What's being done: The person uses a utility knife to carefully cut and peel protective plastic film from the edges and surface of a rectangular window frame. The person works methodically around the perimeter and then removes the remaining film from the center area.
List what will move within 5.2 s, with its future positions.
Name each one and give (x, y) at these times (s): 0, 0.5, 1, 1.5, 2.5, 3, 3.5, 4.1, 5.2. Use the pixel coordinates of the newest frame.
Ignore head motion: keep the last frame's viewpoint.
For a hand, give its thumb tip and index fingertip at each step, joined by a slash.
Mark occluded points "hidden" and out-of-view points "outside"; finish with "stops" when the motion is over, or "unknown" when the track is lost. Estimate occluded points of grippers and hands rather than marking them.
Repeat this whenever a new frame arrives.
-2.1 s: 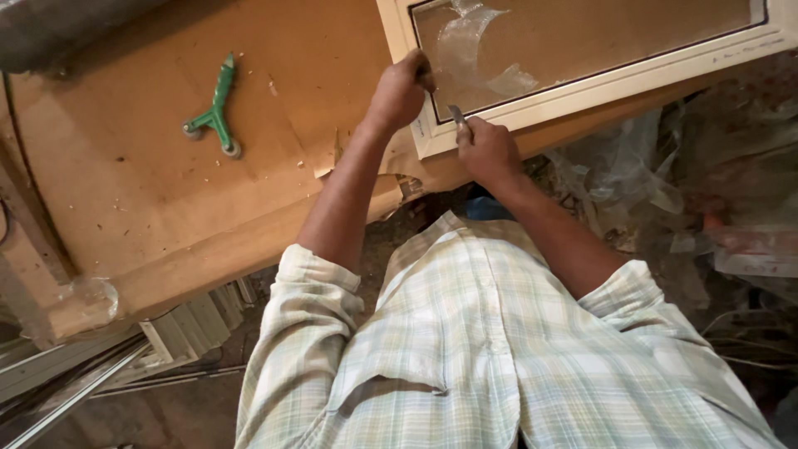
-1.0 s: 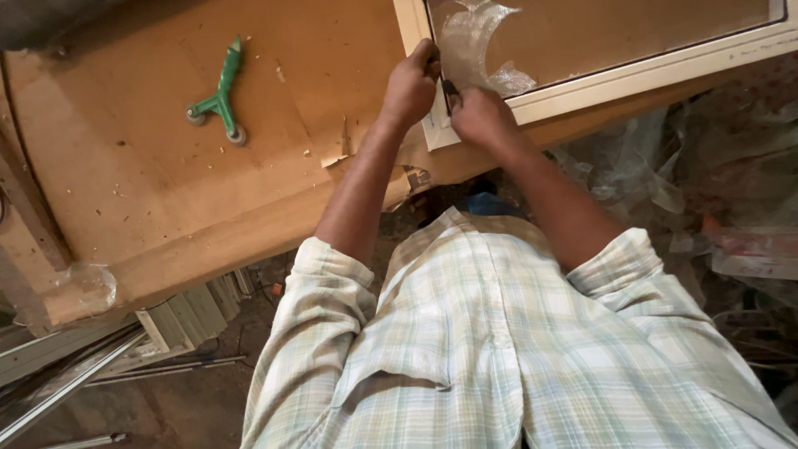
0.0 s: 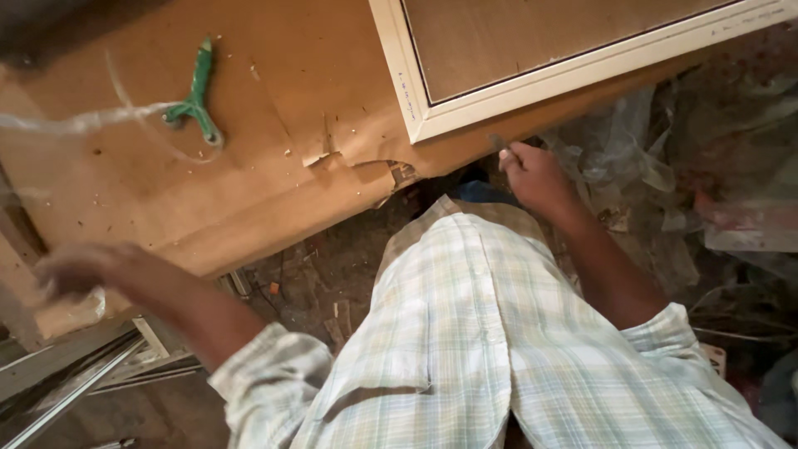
utility knife: (500, 146) (539, 112) (477, 127) (429, 120) (455, 140) (432, 128) (451, 170) (441, 98) (421, 121)
long strip of clear plastic film: (100, 118) (83, 204) stops
left hand: (47, 216)/(47, 211) (474, 150)/(476, 113) (417, 125)/(411, 102) (410, 123)/(412, 109) (391, 127)/(387, 102) (413, 129)/(414, 122) (400, 119)/(399, 116) (405, 81)/(402, 74) (391, 78)/(393, 76)
right hand: (503, 153)/(508, 165) (540, 123)/(536, 139) (483, 138)/(484, 145) (433, 129)/(442, 136) (461, 151)/(468, 156) (436, 138)/(448, 141) (462, 173)/(467, 176) (445, 106)/(454, 114) (426, 124)/(438, 130)

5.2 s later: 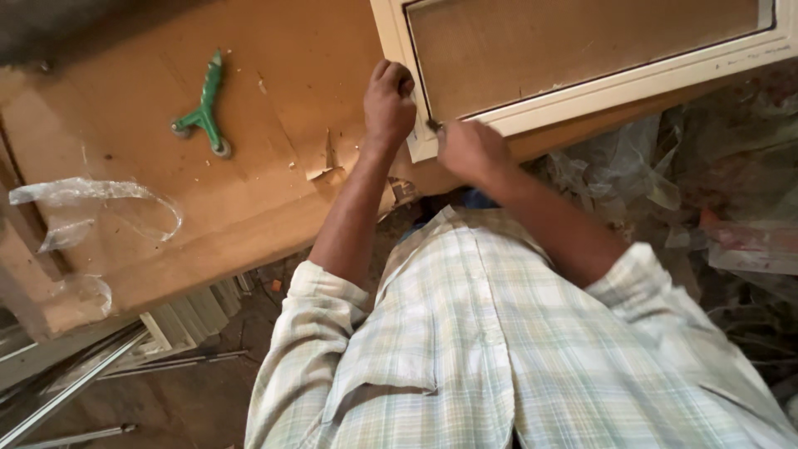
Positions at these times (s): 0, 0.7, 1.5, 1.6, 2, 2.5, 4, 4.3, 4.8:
cream rectangular window frame: (586, 50) (586, 50) (586, 50) (586, 50) (586, 50) (586, 50) (723, 3) (587, 7) (409, 136)
utility knife: (434, 126) (481, 138) (414, 60) (415, 62) (451, 143) (512, 181) (678, 183) (694, 179) (669, 21)
left hand: (406, 82)/(407, 80) (406, 53)/(409, 24) (393, 65)/(391, 46) (397, 63)/(391, 47) (384, 64)/(389, 53) (356, 87)/(349, 79) (534, 115)/(526, 76) (371, 103)/(339, 76) (267, 200)/(272, 194)
right hand: (439, 130)/(451, 136) (485, 146)/(493, 153) (420, 65)/(429, 71) (420, 68)/(429, 75) (457, 145)/(463, 151) (512, 187)/(514, 186) (709, 172)/(694, 170) (722, 170)/(705, 174) (661, 40)/(658, 47)

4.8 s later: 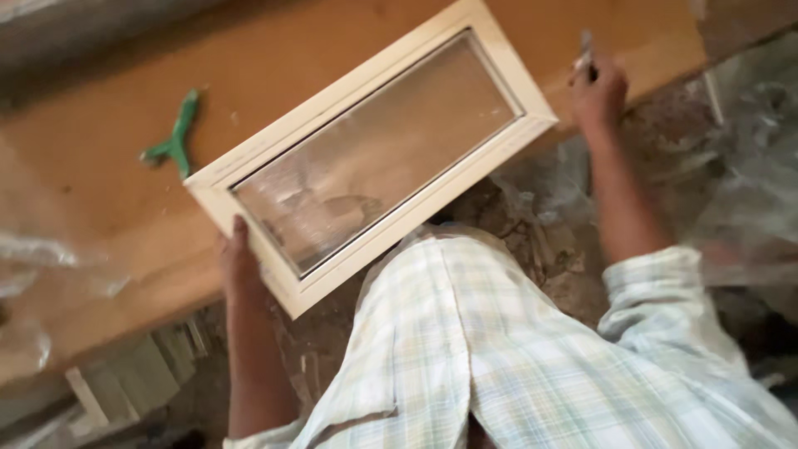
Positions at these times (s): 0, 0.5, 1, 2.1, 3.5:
cream rectangular window frame: (374, 155) (461, 92) (456, 83) (387, 116) (398, 92)
utility knife: (586, 52) (202, 114) hidden hidden hidden
green Y-shaped roller tool: (177, 141) (177, 141) (170, 143) (489, 281) hidden
left hand: (239, 222)/(243, 217) (328, 166)/(302, 148) (331, 164)/(314, 153) (227, 158)/(217, 149) (257, 161)/(258, 172)
right hand: (582, 67)/(581, 73) (200, 113)/(209, 102) (159, 148)/(157, 120) (486, 330)/(472, 280) unknown

